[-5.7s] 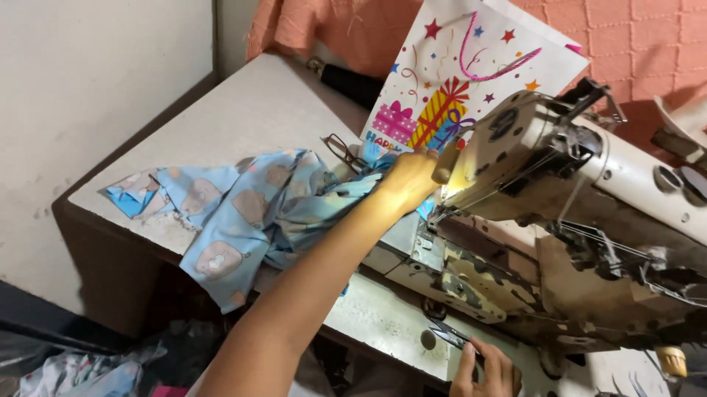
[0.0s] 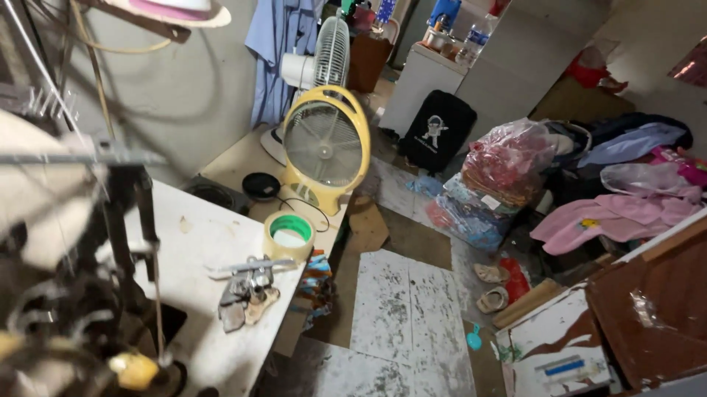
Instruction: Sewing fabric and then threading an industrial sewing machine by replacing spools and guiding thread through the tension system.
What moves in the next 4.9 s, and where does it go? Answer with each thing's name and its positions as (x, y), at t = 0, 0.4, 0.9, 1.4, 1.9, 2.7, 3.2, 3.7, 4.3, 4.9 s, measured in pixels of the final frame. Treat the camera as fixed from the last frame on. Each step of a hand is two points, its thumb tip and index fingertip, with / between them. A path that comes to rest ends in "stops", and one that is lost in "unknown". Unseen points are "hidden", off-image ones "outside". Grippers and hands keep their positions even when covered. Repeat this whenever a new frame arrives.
black thread snips: hidden hidden hidden (192, 160) (245, 222) outside hidden hidden hidden hidden

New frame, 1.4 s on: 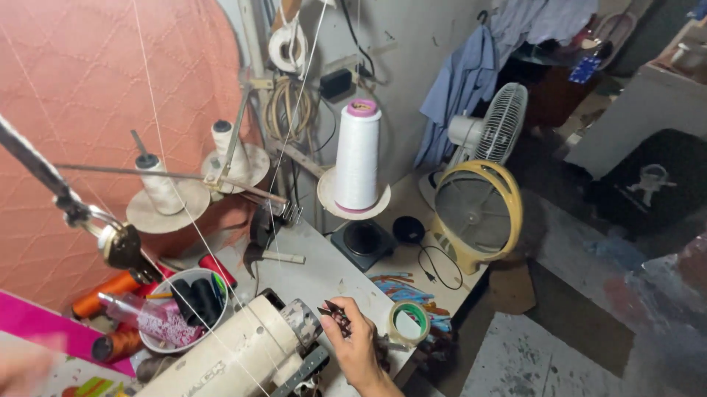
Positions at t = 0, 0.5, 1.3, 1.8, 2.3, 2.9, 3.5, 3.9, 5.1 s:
black thread snips: (337, 319) (362, 340) (235, 157) hidden hidden hidden hidden (183, 277) (175, 206)
small off-white thread spool: (226, 144) (226, 144) (226, 144) (226, 144) (217, 136) (215, 131) (191, 258) (170, 301) (105, 330)
white thread strand: hidden (156, 109) (201, 112) (194, 107) (187, 103) (22, 186) hidden hidden (74, 177)
left hand: (47, 318)/(66, 292) (154, 112)/(154, 81) (206, 109)/(205, 101) (189, 109)/(191, 115) (182, 97)/(191, 102) outside/(7, 226) (66, 349)/(60, 348) (89, 297)/(102, 298) (70, 176)/(74, 175)
right hand: (325, 317)/(327, 308) (347, 335)/(346, 332) (210, 150)/(230, 153) (201, 148)/(223, 131) (192, 145)/(207, 153) (197, 145)/(212, 121) (201, 274)/(183, 244) (175, 294)/(177, 267) (156, 216)/(171, 204)

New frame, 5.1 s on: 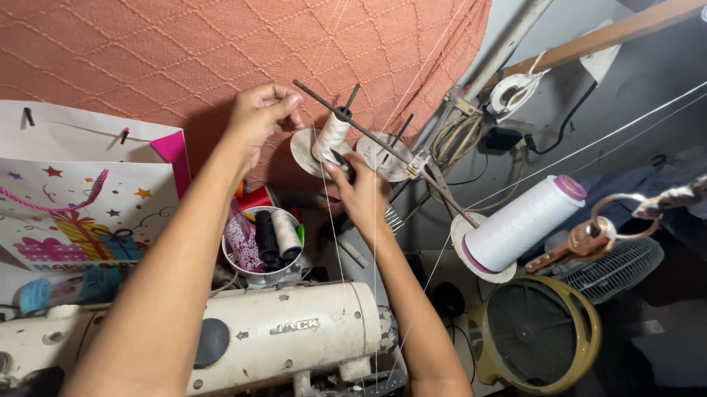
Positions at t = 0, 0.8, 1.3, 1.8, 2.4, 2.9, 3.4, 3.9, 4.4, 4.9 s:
black thread snips: (344, 167) hidden hidden (280, 215) (428, 322) outside hidden hidden hidden hidden
fuller off-white thread spool: (333, 135) (327, 133) (385, 126) (273, 242) (283, 237) stops
bright orange thread spool: (239, 190) (239, 190) (239, 190) (239, 190) (239, 190) (239, 190) (239, 190) (239, 190) (231, 164) (359, 233)
white thread strand: (300, 99) (268, 90) (255, 74) (264, 82) (260, 87) (257, 90) (246, 65) (249, 73) (246, 73) (261, 80)
left hand: (300, 97)/(301, 98) (266, 88)/(268, 89) (250, 76)/(251, 79) (263, 82)/(260, 89) unknown
right hand: (328, 166)/(339, 162) (321, 121)/(339, 111) (389, 113)/(408, 101) (267, 223)/(274, 216) (412, 317)/(423, 307) outside/(360, 392) (401, 332)/(397, 328) (251, 192)/(249, 189) (241, 178)/(238, 165) (369, 233)/(372, 212)

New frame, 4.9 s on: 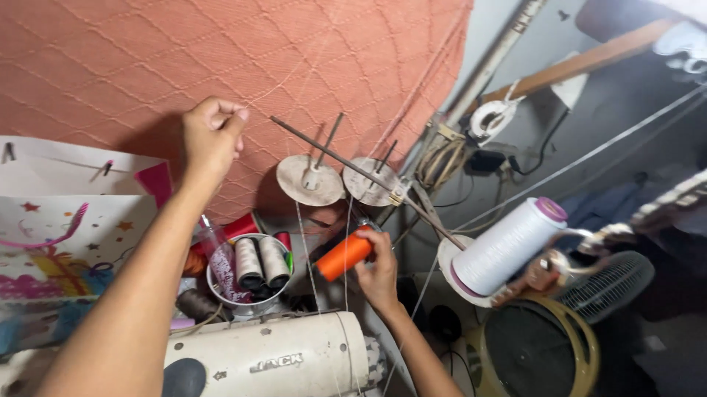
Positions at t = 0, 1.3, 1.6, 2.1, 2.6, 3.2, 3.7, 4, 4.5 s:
bright orange thread spool: (344, 255) (321, 134) (312, 138) (308, 156) stops
white thread strand: (246, 110) (253, 124) (260, 124) (259, 123) (276, 137) (312, 172) (315, 193) (318, 191) (307, 171)
left hand: (245, 112)/(246, 112) (249, 123)/(252, 124) (254, 126)/(258, 126) (254, 128)/(258, 128) (275, 138)/(277, 139) (312, 171)/(311, 170) (320, 194)/(319, 195) (316, 192)/(317, 191) (310, 172)/(308, 160)
right hand: (356, 255)/(358, 234) (307, 153)/(327, 143) (308, 143)/(340, 105) (307, 158)/(335, 115) (320, 171)/(323, 173) (310, 193)/(311, 198) (320, 218)/(324, 221) (320, 192)/(322, 181) (320, 179)/(320, 182)

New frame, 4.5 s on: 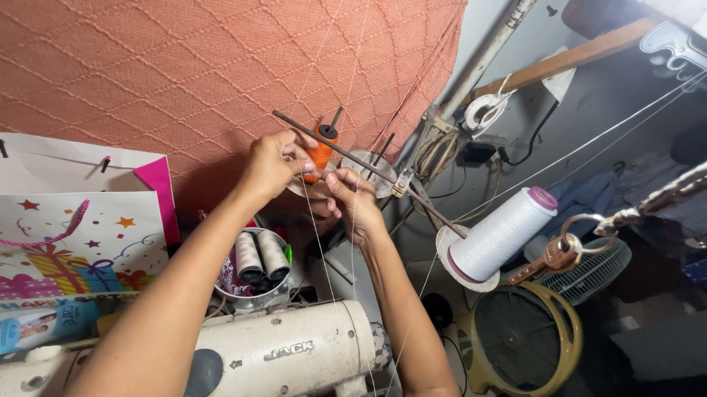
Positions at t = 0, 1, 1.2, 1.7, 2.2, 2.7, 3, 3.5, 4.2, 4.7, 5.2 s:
white thread strand: (310, 164) (302, 139) (297, 123) (325, 80) (312, 93) (321, 93) (321, 96) (325, 99) (318, 100) (316, 106) (308, 101)
left hand: (314, 165)/(312, 153) (298, 142)/(299, 144) (295, 130)/(298, 126) (319, 84)/(308, 90) (311, 96)/(310, 87) (322, 95)/(319, 88) (322, 102)/(321, 97) (323, 98)/(320, 90) (322, 99)/(312, 100) (307, 99)/(311, 107) (298, 95)/(307, 106)
right hand: (325, 172)/(325, 175) (325, 148)/(324, 146) (323, 134)/(320, 129) (350, 98)/(348, 90) (344, 112)/(344, 102) (324, 112)/(332, 107) (323, 100)/(331, 95) (326, 101)/(323, 106) (321, 104)/(330, 101) (323, 114)/(321, 112) (334, 159)/(335, 158)

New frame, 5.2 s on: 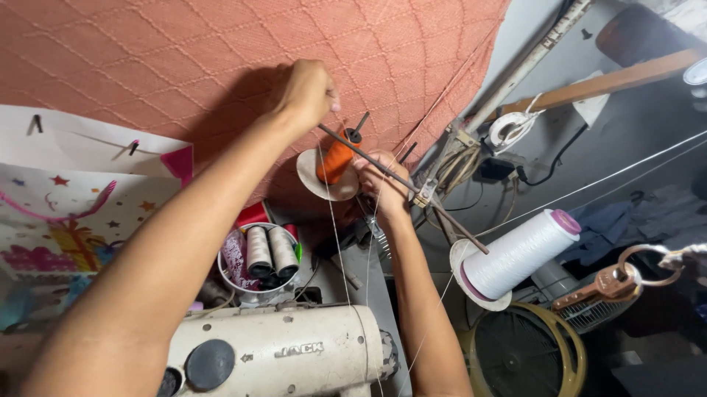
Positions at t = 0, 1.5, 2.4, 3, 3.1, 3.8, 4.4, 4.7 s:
dark orange thread spool: hidden hidden hidden (260, 225) (277, 221) (311, 226) (323, 228) (321, 221)
left hand: (328, 100)/(337, 111) (279, 78)/(318, 51) outside (252, 149)/(257, 148) (258, 166)/(260, 167) (299, 214)/(297, 216) (316, 205)/(312, 205) (317, 188)/(310, 201)
right hand: (356, 166)/(358, 165) (311, 268)/(310, 254) (206, 278)/(211, 275) (291, 230)/(285, 217) (307, 230)/(300, 215) (319, 245)/(334, 207) (341, 224)/(320, 227) (333, 231)/(316, 223)

